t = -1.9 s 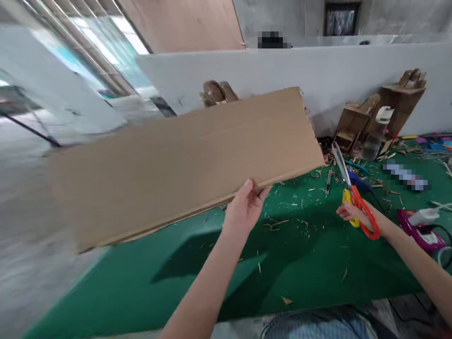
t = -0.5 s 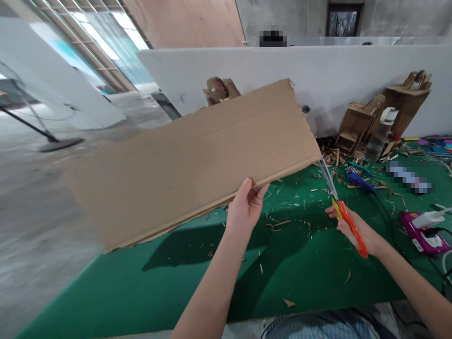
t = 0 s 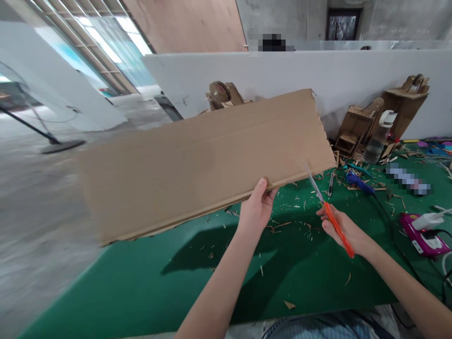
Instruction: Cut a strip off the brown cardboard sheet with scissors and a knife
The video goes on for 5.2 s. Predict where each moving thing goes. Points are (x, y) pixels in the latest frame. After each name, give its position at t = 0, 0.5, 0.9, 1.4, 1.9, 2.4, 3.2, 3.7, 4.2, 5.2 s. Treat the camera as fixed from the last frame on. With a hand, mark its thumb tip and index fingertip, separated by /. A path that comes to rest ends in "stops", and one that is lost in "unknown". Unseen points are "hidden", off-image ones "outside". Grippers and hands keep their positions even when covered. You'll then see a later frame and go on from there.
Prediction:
brown cardboard sheet: (208, 164) (170, 110) (192, 77) (223, 63) (245, 67) (248, 70) (245, 111) (241, 119) (240, 130) (247, 138)
scissors with red and yellow handles: (327, 208) (339, 215) (339, 218) (340, 221) (342, 220) (343, 220) (351, 225) (350, 223) (352, 221) (352, 220)
left hand: (266, 179)/(261, 180) (230, 163)/(205, 155) (222, 143)/(203, 140) (240, 125)/(228, 118) (259, 120)/(249, 113) (264, 123)/(259, 118) (264, 162)/(260, 160) (264, 174)/(258, 173) (262, 177)/(256, 176) (269, 180)/(263, 182)
right hand: (319, 224)/(318, 217) (340, 234)/(330, 225) (342, 244)/(339, 232) (341, 246)/(341, 234) (342, 245)/(340, 235) (342, 242)/(341, 234) (349, 241)/(362, 236) (350, 241)/(355, 224) (350, 237)/(358, 226) (348, 231)/(362, 228)

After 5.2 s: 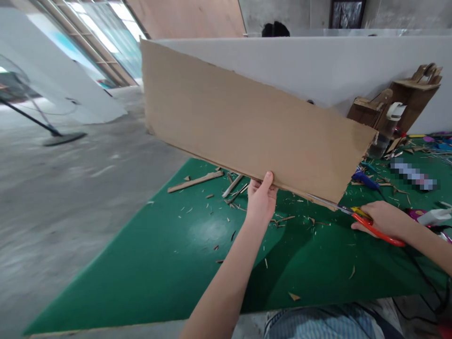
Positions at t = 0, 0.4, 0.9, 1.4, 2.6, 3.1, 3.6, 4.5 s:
brown cardboard sheet: (249, 127) (254, 130) (256, 131) (264, 135) (268, 140) (254, 135) (268, 142) (270, 139)
scissors with red and yellow handles: (356, 215) (356, 215) (356, 215) (356, 216) (362, 221) (362, 219) (361, 225) (355, 227)
left hand: (272, 173)/(266, 174) (276, 175)/(270, 174) (277, 174)/(271, 173) (279, 175)/(273, 174) (250, 166)/(245, 165) (236, 164)/(231, 163) (244, 165)/(239, 164) (253, 166)/(249, 164)
right hand: (353, 226)/(367, 223) (352, 228)/(363, 222) (355, 231)/(368, 226) (354, 230)/(365, 227) (361, 238)/(371, 236) (364, 237)/(373, 232) (362, 242)/(366, 235) (350, 239)/(360, 237)

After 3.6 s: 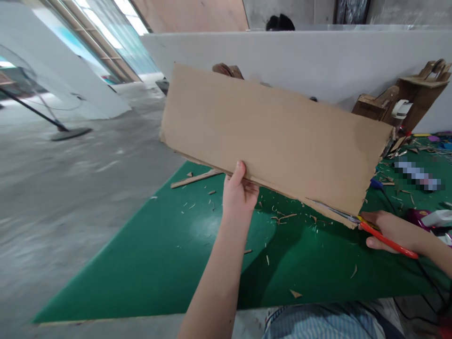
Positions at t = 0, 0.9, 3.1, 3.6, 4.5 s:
brown cardboard sheet: (268, 138) (271, 135) (275, 130) (274, 132) (277, 129)
scissors with red and yellow handles: (362, 224) (357, 226) (357, 222) (353, 222) (359, 222)
left hand: (244, 161)/(239, 160) (253, 163)/(249, 161) (266, 166)/(262, 162) (265, 167)/(260, 163) (272, 169)/(268, 165)
right hand: (364, 242)/(367, 235) (352, 238)/(361, 236) (360, 238)/(368, 233) (356, 239)/(363, 235) (369, 241)/(356, 216)

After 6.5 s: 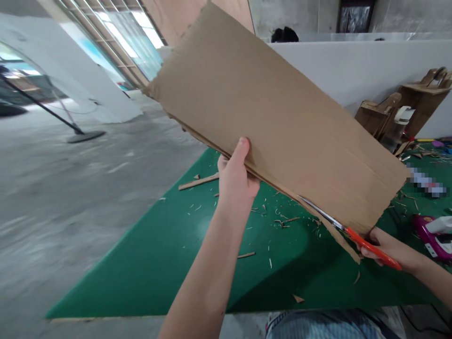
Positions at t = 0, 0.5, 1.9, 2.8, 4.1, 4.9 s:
brown cardboard sheet: (272, 122) (273, 124) (178, 98) (302, 170) (290, 192) (287, 190)
scissors with red and yellow handles: (349, 232) (349, 233) (347, 233) (358, 203) stops
slim utility knife: hidden hidden (341, 180) hidden (344, 179) (319, 154)
left hand: (246, 136)/(240, 134) (242, 140)/(237, 141) (117, 136)/(136, 127) (363, 267)/(367, 244) (268, 181)/(259, 170) (267, 178)/(256, 169)
right hand: (355, 249)/(354, 241) (355, 252)/(355, 244) (361, 250)/(379, 255) (357, 149)/(355, 153) (340, 181)/(342, 181) (322, 162)/(328, 166)

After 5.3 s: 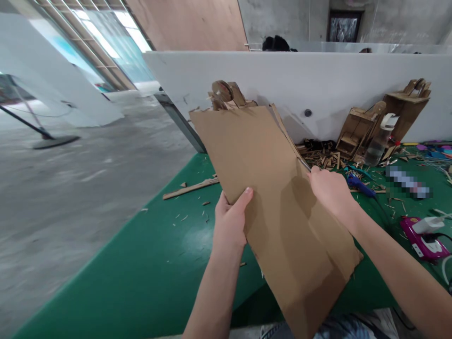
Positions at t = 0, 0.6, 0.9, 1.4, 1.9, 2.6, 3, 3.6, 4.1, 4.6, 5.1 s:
brown cardboard sheet: (275, 200) (276, 200) (277, 200) (278, 197) (241, 174) (234, 170) (235, 164) (246, 171) (244, 166) stops
slim utility knife: (307, 167) (317, 184) (324, 191) (335, 204) (318, 186) (300, 172) (305, 173) (315, 185) (319, 191) (314, 187) (324, 200)
left hand: (255, 190)/(245, 182) (256, 191)/(246, 182) (259, 190)/(249, 181) (257, 190)/(246, 182) (224, 184)/(209, 172) (219, 180)/(199, 165) (222, 177)/(203, 162) (233, 176)/(219, 168) (233, 173)/(219, 164) (229, 175)/(216, 166) (229, 175)/(214, 166)
right hand: (311, 175)/(316, 179) (324, 193)/(329, 198) (330, 202)/(336, 208) (339, 216)/(347, 223) (324, 197)/(319, 183) (318, 191)/(307, 172) (321, 191)/(311, 171) (333, 206)/(321, 185) (336, 211)/(325, 190) (333, 208)/(320, 188) (342, 220)/(328, 201)

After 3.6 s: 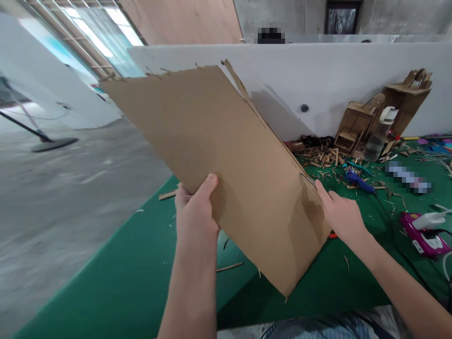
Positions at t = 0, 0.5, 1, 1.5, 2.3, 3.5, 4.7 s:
brown cardboard sheet: (237, 169) (234, 164) (229, 165) (232, 166) (234, 166) (230, 147) (227, 92)
slim utility knife: (311, 183) (315, 188) (310, 184) (321, 197) (319, 196) (337, 219) (324, 188)
left hand: (221, 175)/(207, 166) (220, 172)/(206, 162) (217, 173)/(203, 165) (217, 174)/(202, 164) (266, 219)/(257, 212) (268, 216)/(259, 211) (272, 195)/(261, 188)
right hand: (330, 204)/(317, 182) (334, 208)/(321, 187) (330, 205)/(317, 185) (340, 218)/(326, 199) (340, 216)/(326, 198) (361, 239)/(341, 220) (340, 207)/(328, 187)

